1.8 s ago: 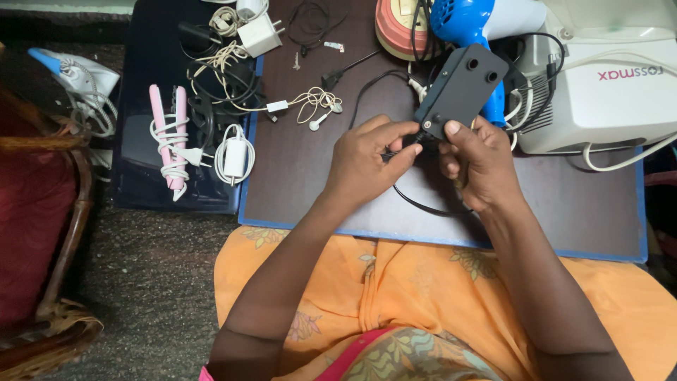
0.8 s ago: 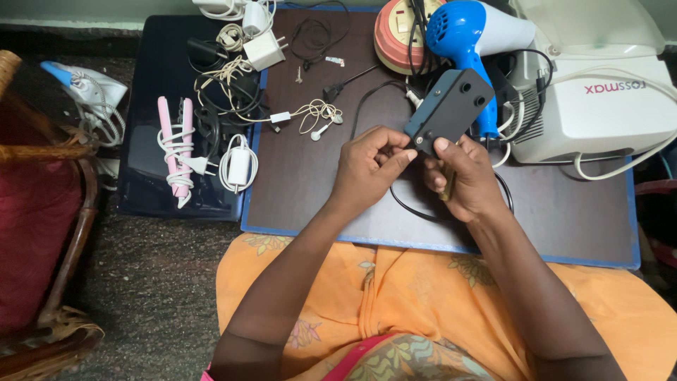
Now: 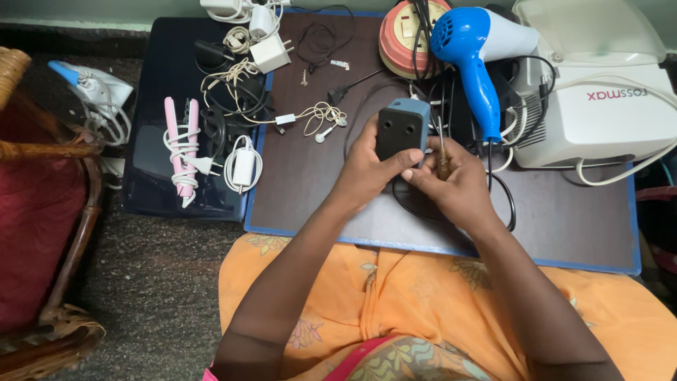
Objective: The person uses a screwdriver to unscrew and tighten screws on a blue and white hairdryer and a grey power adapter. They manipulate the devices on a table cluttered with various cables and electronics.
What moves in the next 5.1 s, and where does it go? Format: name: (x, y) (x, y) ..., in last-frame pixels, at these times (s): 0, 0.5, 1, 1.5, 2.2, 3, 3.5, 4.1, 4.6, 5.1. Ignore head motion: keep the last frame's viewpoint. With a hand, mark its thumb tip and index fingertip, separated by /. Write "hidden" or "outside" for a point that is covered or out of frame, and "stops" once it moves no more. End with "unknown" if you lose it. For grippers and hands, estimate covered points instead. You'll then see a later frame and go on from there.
grey-blue power adapter with black base and cord: (403, 134) (369, 129) (365, 127) (366, 126) (367, 124) (370, 121) (375, 121) (364, 114) (362, 111) (358, 117)
screwdriver with amber handle: (442, 159) (447, 139) (436, 171) (434, 170) (432, 168) (426, 173) (419, 167) (413, 164) (426, 156) (442, 142)
left hand: (418, 154)/(404, 119) (384, 123)/(385, 116) (380, 122)/(378, 115) (386, 126)/(382, 117) (388, 124)/(368, 108) (395, 128)/(367, 110) (401, 133)/(367, 103) (391, 125)/(369, 106) (362, 120)/(362, 104) (371, 115)/(376, 114)
right hand: (408, 173)/(415, 147) (452, 158)/(450, 125) (438, 181)/(437, 164) (436, 182)/(433, 164) (435, 180)/(430, 164) (427, 178)/(424, 164) (420, 178)/(422, 165) (416, 165)/(405, 168) (418, 167)/(418, 153) (434, 154)/(434, 145)

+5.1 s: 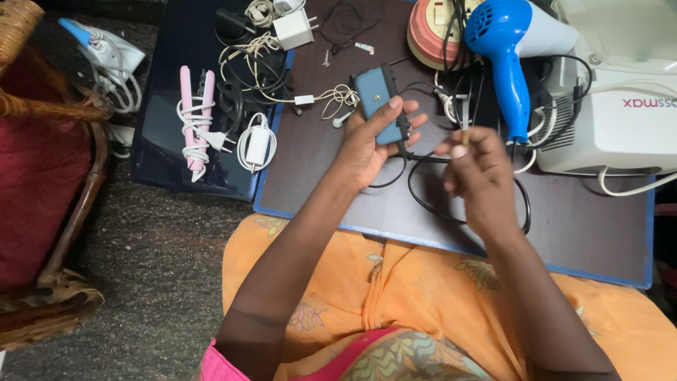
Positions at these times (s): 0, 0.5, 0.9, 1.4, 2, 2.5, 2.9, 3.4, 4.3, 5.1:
grey-blue power adapter with black base and cord: (380, 105) (378, 86) (367, 92) (387, 112) (401, 127) (402, 129) (402, 128) (401, 131) (404, 126) (401, 112)
screwdriver with amber handle: (465, 137) (407, 190) (455, 131) (480, 169) (454, 155) (453, 158) (454, 158) (449, 157) (457, 159) (447, 152)
left hand: (394, 104)/(398, 103) (377, 96)/(374, 78) (365, 89)/(375, 86) (369, 92)/(390, 102) (395, 106)/(409, 119) (397, 107)/(407, 124) (398, 108)/(406, 125) (405, 116)/(410, 123) (417, 143)/(405, 112) (410, 129)/(398, 91)
right hand: (457, 148)/(456, 139) (404, 195)/(395, 188) (460, 142)/(463, 131) (486, 184)/(478, 169) (459, 164)/(462, 148) (457, 166)/(459, 153) (458, 167)/(459, 154) (457, 171)/(457, 154) (462, 165)/(466, 159) (457, 165)/(459, 155)

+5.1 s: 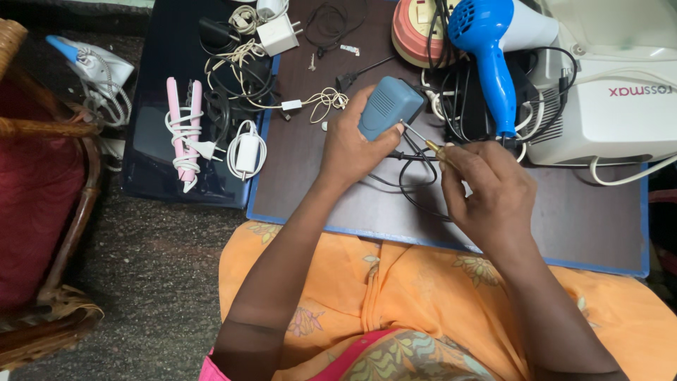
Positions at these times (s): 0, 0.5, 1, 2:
left hand: (399, 128)/(385, 89) (397, 126)/(381, 91) (399, 124)/(381, 89) (396, 127)/(375, 78)
right hand: (448, 163)/(449, 153) (444, 165)/(441, 153) (446, 149)/(441, 139) (444, 161)/(441, 139)

